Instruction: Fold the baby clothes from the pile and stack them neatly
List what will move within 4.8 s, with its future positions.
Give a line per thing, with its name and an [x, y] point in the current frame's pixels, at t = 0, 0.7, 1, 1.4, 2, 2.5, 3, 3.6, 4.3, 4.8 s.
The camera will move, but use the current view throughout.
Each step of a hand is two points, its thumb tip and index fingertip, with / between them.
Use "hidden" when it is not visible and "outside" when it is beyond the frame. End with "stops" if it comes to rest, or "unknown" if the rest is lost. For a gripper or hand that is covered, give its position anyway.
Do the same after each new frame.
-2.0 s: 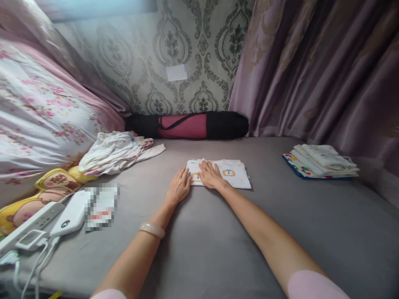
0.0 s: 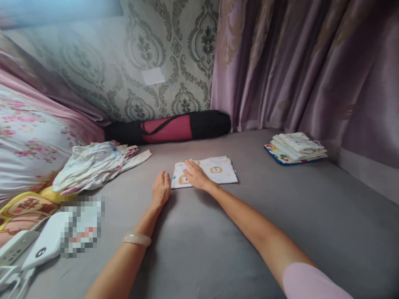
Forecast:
white baby garment with lion print: [205, 172] [203, 172] [203, 172] [203, 171] [193, 169] [187, 173] [183, 173] stops
left hand: [167, 175]/[166, 172] [196, 171]/[199, 166] [201, 168]/[202, 163] [203, 168]/[202, 161] [203, 170]/[203, 162] [182, 176]/[181, 170] [169, 172]/[176, 176] [168, 170]/[176, 175] [175, 175]/[174, 182] [174, 177]/[174, 183]
right hand: [185, 170]/[183, 163] [225, 166]/[228, 169] [223, 163]/[224, 165] [221, 163]/[219, 163] [201, 158]/[204, 157] [187, 159]/[188, 159] [176, 170]/[175, 170] [172, 164]/[173, 174] [196, 181]/[193, 177] [202, 184]/[197, 183]

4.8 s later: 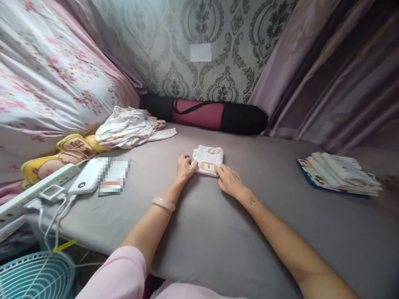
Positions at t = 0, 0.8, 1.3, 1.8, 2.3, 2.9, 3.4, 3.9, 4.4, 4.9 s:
left hand: [195, 162]/[193, 166] [202, 165]/[201, 157] [190, 156]/[193, 152] [183, 153]/[186, 150] [188, 155]/[190, 152] [203, 155]/[189, 156] [204, 155]/[193, 158] unknown

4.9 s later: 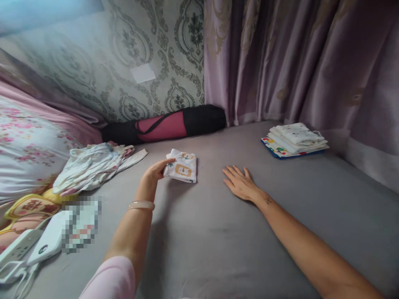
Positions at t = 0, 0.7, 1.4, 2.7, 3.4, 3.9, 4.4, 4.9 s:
white baby garment with lion print: [181, 166] [195, 171] [195, 171] [195, 171] [195, 171] [193, 172] [198, 169] [228, 175]
left hand: [177, 160]/[177, 161] [207, 160]/[203, 163] [216, 167]/[210, 159] [195, 164]/[191, 157] [191, 173]/[189, 166] [186, 167]/[183, 167] [199, 163]/[196, 157] [219, 165]/[220, 157]
right hand: [226, 180]/[222, 171] [225, 180]/[223, 172] [225, 180]/[222, 172] [225, 180]/[223, 171] [194, 172]/[193, 163] [204, 171]/[207, 165] [207, 164]/[213, 158] [236, 174]/[235, 163]

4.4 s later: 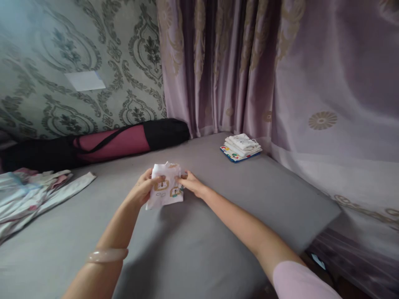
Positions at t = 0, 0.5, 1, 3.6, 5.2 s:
white baby garment with lion print: [165, 184] [196, 186] [235, 185] hidden hidden
white baby top with blue trim and ties: [16, 195] [16, 195] [16, 195] [16, 195] outside
left hand: [166, 178]/[163, 172] [187, 177]/[187, 168] [177, 185]/[173, 178] [124, 199]/[128, 194] outside
right hand: [175, 177]/[180, 170] [203, 182]/[202, 172] [238, 182]/[236, 174] [178, 202]/[176, 193] [165, 211]/[162, 200]

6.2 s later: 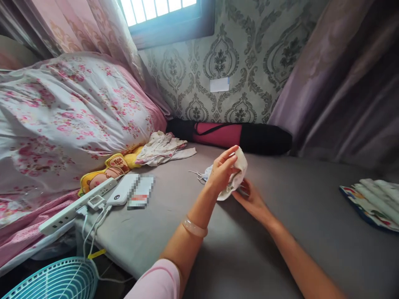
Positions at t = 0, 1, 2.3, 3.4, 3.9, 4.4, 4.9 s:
white baby top with blue trim and ties: [226, 176] [253, 190] [258, 194] [253, 190] [248, 195] [254, 193] [252, 187]
left hand: [237, 157]/[238, 147] [236, 172]/[236, 175] [248, 192]/[244, 188] [236, 171]/[234, 171] [246, 175]/[241, 177] [244, 173]/[242, 179] [237, 159]/[232, 161]
right hand: [233, 191]/[238, 178] [273, 188]/[266, 190] [266, 179]/[265, 181] [283, 176]/[275, 176] [284, 183]/[277, 184] [289, 182]/[281, 177] [287, 177]/[280, 176]

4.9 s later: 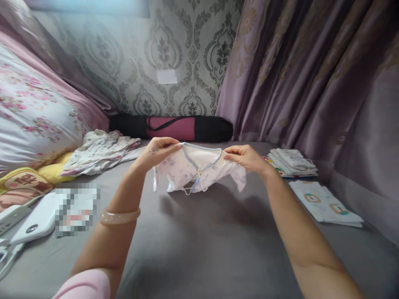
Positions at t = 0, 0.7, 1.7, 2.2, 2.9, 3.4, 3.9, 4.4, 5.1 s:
white baby top with blue trim and ties: [199, 168] [205, 165] [203, 144] [207, 157] [203, 168] [198, 206] [198, 200] [199, 186] [198, 187]
left hand: [183, 146]/[182, 148] [181, 140]/[178, 140] unknown
right hand: [224, 154]/[221, 155] [230, 142]/[228, 143] [228, 125]/[225, 129] [236, 124]/[232, 126] [246, 140]/[240, 138] [217, 166]/[216, 170] [215, 166]/[215, 169] [213, 160]/[214, 161] [218, 159]/[214, 157]

